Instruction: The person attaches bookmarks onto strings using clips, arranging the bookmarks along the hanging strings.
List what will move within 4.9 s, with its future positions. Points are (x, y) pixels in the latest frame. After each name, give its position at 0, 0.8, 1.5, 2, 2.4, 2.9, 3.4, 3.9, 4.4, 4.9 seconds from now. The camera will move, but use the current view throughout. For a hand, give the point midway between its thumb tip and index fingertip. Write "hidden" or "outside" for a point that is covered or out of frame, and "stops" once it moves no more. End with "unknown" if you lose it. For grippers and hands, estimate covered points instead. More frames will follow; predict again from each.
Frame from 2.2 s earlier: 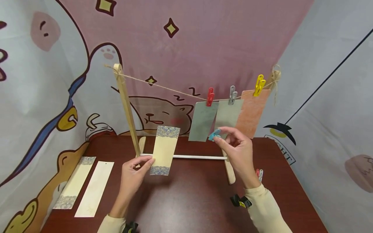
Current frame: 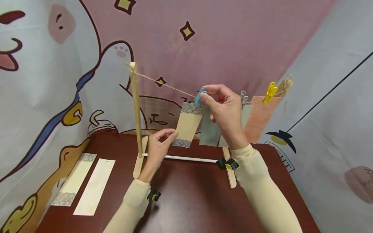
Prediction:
left hand: (181, 133) (183, 134) (177, 143) (166, 159) (146, 169) (132, 177) (113, 184) (98, 192) (93, 200) (90, 202)
right hand: (207, 91) (204, 95) (222, 114) (239, 129) (255, 139) (269, 151) (267, 163) (266, 174) (263, 180) (260, 183)

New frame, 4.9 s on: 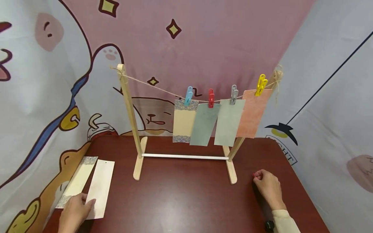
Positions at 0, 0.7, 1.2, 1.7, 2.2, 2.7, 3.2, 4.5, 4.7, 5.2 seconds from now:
plain off-white bookmark: (100, 189) (96, 181) (105, 176) (120, 165) (134, 155) (144, 147) (151, 141) (156, 126) (158, 125) (161, 124)
red clip: hidden hidden hidden (240, 160) (219, 145) (203, 128) (192, 120) (176, 90) stops
left hand: (92, 203) (90, 195) (98, 189) (113, 177) (129, 167) (137, 158) (144, 151) (150, 137) (152, 135) (156, 133)
right hand: (260, 178) (261, 179) (255, 171) (244, 162) (229, 145) (211, 126) (200, 118) (181, 85) (182, 83) (178, 84)

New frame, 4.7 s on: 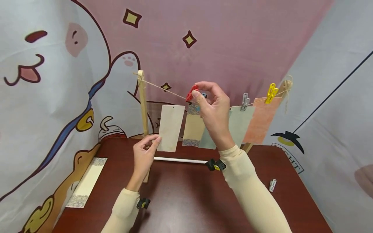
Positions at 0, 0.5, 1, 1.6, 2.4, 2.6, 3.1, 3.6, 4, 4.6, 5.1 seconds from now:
plain off-white bookmark: (171, 128) (173, 127) (176, 125) (176, 125) stops
red clip: (192, 93) (190, 95) (185, 96) (181, 98) stops
left hand: (164, 138) (167, 136) (170, 134) (170, 134) (163, 136) (161, 138) (153, 148) (144, 157) (137, 167) (116, 172) (101, 181)
right hand: (197, 88) (194, 89) (187, 91) (184, 93) (196, 116) (201, 121) (219, 133) (228, 143) (237, 151) (252, 161) (260, 168)

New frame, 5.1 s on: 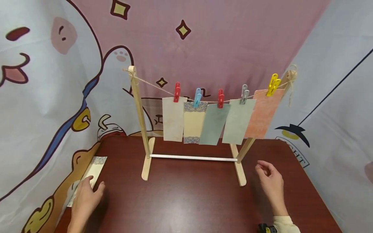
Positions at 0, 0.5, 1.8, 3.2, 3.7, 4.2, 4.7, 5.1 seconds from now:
cream bookmark with patterned ends: (89, 178) (91, 178) (88, 182) (103, 182) (108, 171) (120, 162) (127, 151) (131, 144)
gray clip: (275, 181) (275, 181) (269, 178) (268, 174) (259, 166) (247, 157) (233, 153) (211, 151)
left hand: (101, 180) (94, 185) (84, 200) (92, 192) (102, 184) (114, 173) (120, 164) (125, 157)
right hand: (263, 164) (273, 170) (277, 178) (273, 174) (263, 163) (255, 156) (241, 150) (221, 146)

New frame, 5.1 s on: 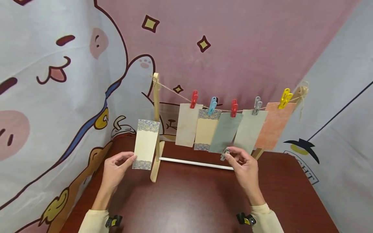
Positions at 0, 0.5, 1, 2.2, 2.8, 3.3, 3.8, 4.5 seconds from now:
cream bookmark with patterned ends: (146, 144) (151, 139) (158, 136) (165, 126) (167, 124) (167, 123) (167, 121) hidden
gray clip: (225, 155) (215, 139) (204, 123) (184, 92) (176, 87) (173, 84) (170, 90) hidden
left hand: (139, 156) (145, 151) (150, 147) (159, 138) (161, 135) stops
right hand: (231, 153) (220, 139) (211, 121) (190, 89) (182, 81) (177, 78) (175, 84) unknown

